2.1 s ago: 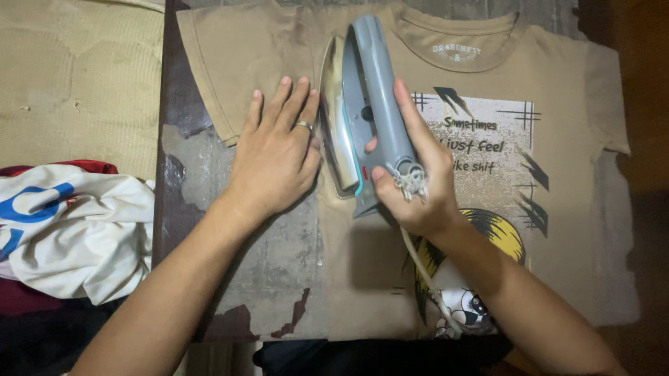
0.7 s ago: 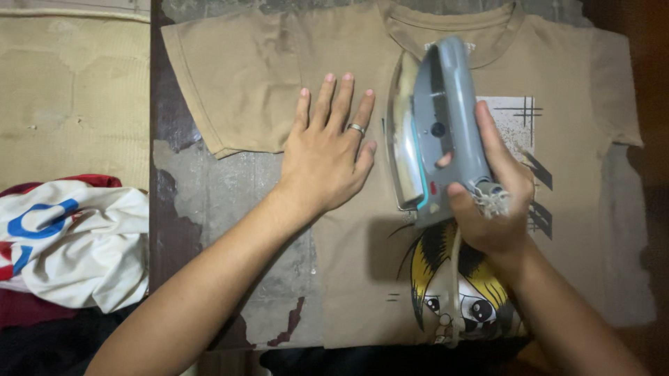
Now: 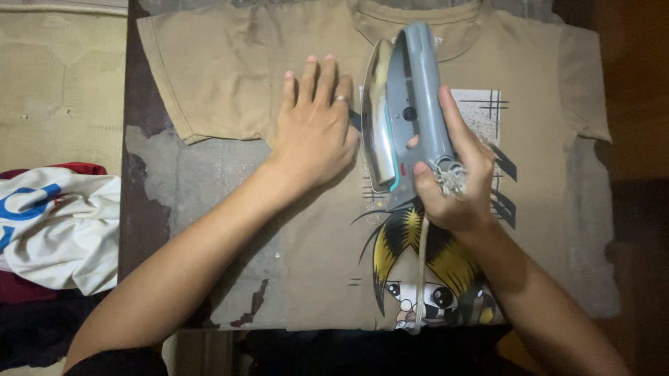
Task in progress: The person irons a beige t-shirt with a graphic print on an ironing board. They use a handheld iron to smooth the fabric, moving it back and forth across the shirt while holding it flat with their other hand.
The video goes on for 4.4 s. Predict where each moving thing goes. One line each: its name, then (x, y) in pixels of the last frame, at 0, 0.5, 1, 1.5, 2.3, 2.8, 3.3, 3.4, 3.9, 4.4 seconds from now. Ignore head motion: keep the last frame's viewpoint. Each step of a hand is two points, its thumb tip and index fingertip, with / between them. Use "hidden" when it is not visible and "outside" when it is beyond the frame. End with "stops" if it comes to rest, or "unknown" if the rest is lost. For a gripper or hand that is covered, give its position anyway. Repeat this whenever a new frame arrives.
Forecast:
grey-blue clothes iron: (410, 116) (430, 110) (457, 116) (473, 119) (496, 117) (499, 114) (512, 114) (517, 120) (529, 129) (547, 124)
left hand: (351, 129)/(341, 76) (378, 129)/(376, 75) (386, 125)/(384, 77) (412, 125)/(417, 71) (427, 141)/(434, 86) (435, 147)/(443, 91) (438, 148)/(442, 90) (439, 148)/(443, 91) (438, 150)/(444, 92) (476, 129)/(485, 77)
right hand: (425, 169)/(449, 89) (441, 155)/(472, 82) (470, 166)/(503, 96) (487, 165)/(519, 94) (504, 164)/(543, 93) (510, 165)/(544, 101) (523, 165)/(562, 97) (526, 171)/(566, 102) (542, 177)/(581, 111) (557, 174)/(599, 107)

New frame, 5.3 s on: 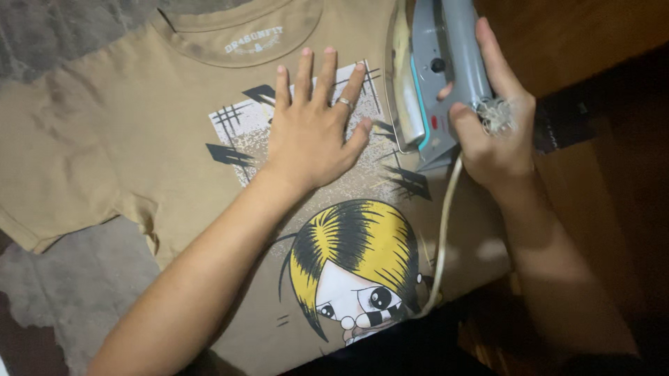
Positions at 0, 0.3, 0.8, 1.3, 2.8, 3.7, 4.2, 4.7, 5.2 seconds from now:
grey-blue clothes iron: (437, 68) (457, 97) (446, 89) (419, 86) (317, 128) (234, 143) (210, 152) (166, 167) (138, 178)
left hand: (368, 121)/(360, 61) (368, 124)/(360, 63) (368, 122)/(359, 62) (364, 119)/(349, 63) (260, 162)/(241, 110) (216, 172)/(183, 121) (194, 181)/(151, 130) (151, 211)/(112, 164) (139, 216)/(105, 167)
right hand: (464, 109)/(485, 29) (486, 143)/(506, 59) (477, 137)/(491, 58) (451, 137)/(464, 46) (355, 173)/(351, 87) (273, 191)/(258, 106) (263, 195)/(229, 108) (207, 209)/(174, 118) (189, 223)/(138, 133)

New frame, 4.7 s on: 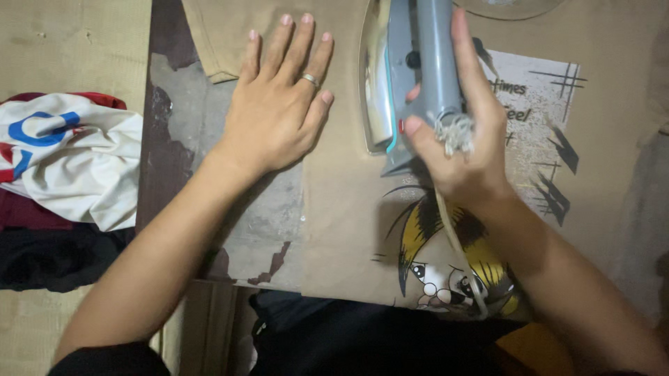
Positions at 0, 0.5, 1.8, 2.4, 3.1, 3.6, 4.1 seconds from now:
grey-blue clothes iron: (412, 64) (382, 59) (342, 75) (371, 64) (411, 87) (461, 83) (486, 67)
left hand: (327, 99)/(324, 38) (312, 98)/(315, 37) (302, 96)/(303, 38) (323, 105)/(323, 48) (322, 105)/(324, 45) (393, 103)/(403, 38) (406, 111)/(421, 42)
right hand: (412, 122)/(464, 20) (383, 127)/(430, 16) (332, 165)/(377, 24) (349, 148)/(413, 13) (389, 179)/(459, 51) (438, 170)/(521, 45) (469, 146)/(551, 38)

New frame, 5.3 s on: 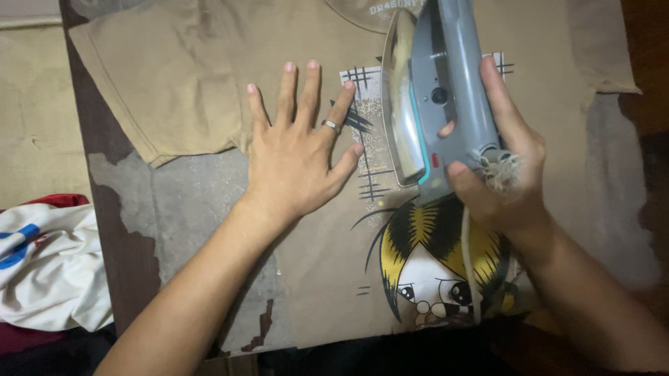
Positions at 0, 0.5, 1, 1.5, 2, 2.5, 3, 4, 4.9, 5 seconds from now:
grey-blue clothes iron: (439, 97) (467, 98) (489, 87) (504, 71) (517, 79) (538, 78) (564, 82) (605, 81) (607, 85) (601, 81)
left hand: (357, 147)/(348, 83) (365, 142)/(351, 82) (416, 124)/(413, 62) (432, 125)/(432, 60) (435, 129)/(438, 68) (437, 129)/(441, 66) (475, 118)/(483, 54) (500, 129)/(510, 65) stops
right hand: (454, 161)/(491, 58) (490, 162)/(522, 65) (507, 145)/(546, 54) (520, 135)/(565, 47) (537, 140)/(579, 43) (557, 136)/(603, 48) (579, 137)/(629, 53) (618, 137)/(662, 58) (624, 147)/outside (616, 143)/(664, 61)

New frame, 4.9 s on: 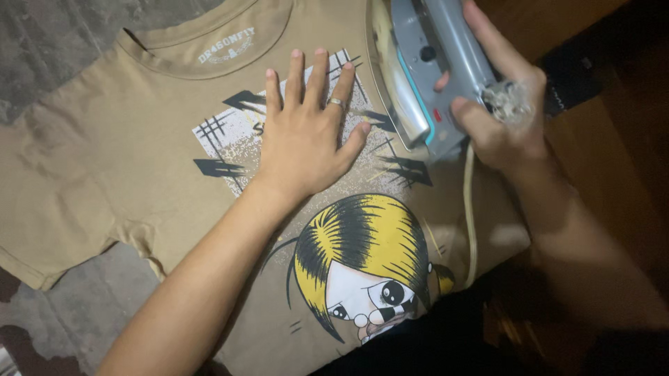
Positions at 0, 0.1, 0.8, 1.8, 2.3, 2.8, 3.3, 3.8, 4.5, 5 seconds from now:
grey-blue clothes iron: (428, 55) (423, 53) (403, 75) (357, 96) (342, 104) (324, 103) (302, 117) (327, 119) (350, 90) (352, 84)
left hand: (366, 125)/(346, 64) (364, 125)/(346, 64) (359, 119)/(335, 62) (298, 143)/(265, 95) (284, 157)/(248, 109) (285, 158)/(249, 110) (280, 156)/(242, 109) (292, 161)/(256, 105) (291, 159)/(263, 103) (293, 161)/(265, 104)
right hand: (467, 108)/(473, 10) (460, 105)/(467, 14) (441, 126)/(441, 21) (403, 130)/(390, 50) (390, 145)/(379, 62) (370, 144)/(354, 58) (349, 156)/(329, 68) (373, 158)/(352, 72) (389, 130)/(377, 46) (395, 131)/(386, 47)

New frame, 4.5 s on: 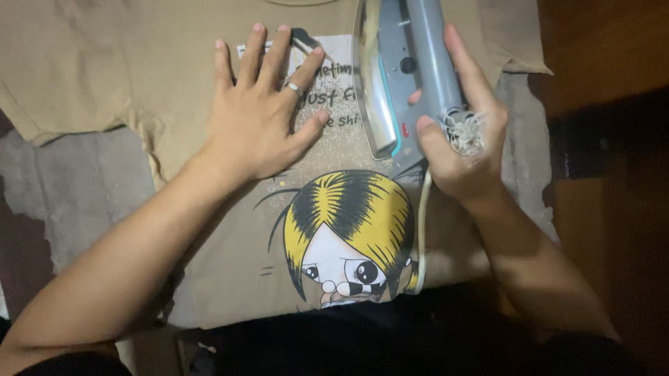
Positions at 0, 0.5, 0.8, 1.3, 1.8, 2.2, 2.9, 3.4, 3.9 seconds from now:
grey-blue clothes iron: (407, 68) (410, 64) (418, 64) (466, 50) (489, 55) (505, 91) (498, 73) (481, 68) (463, 64)
left hand: (321, 115)/(316, 51) (322, 118)/(317, 53) (334, 114)/(324, 49) (399, 90)/(400, 26) (406, 100)/(416, 34) (405, 99)/(416, 35) (405, 100)/(416, 36) (406, 99)/(414, 35) (398, 94)/(402, 28)
right hand: (427, 120)/(449, 36) (432, 123)/(456, 40) (438, 124)/(465, 41) (477, 109)/(517, 25) (501, 110)/(540, 37) (516, 141)/(567, 75) (505, 123)/(554, 51) (494, 122)/(535, 45) (480, 122)/(516, 37)

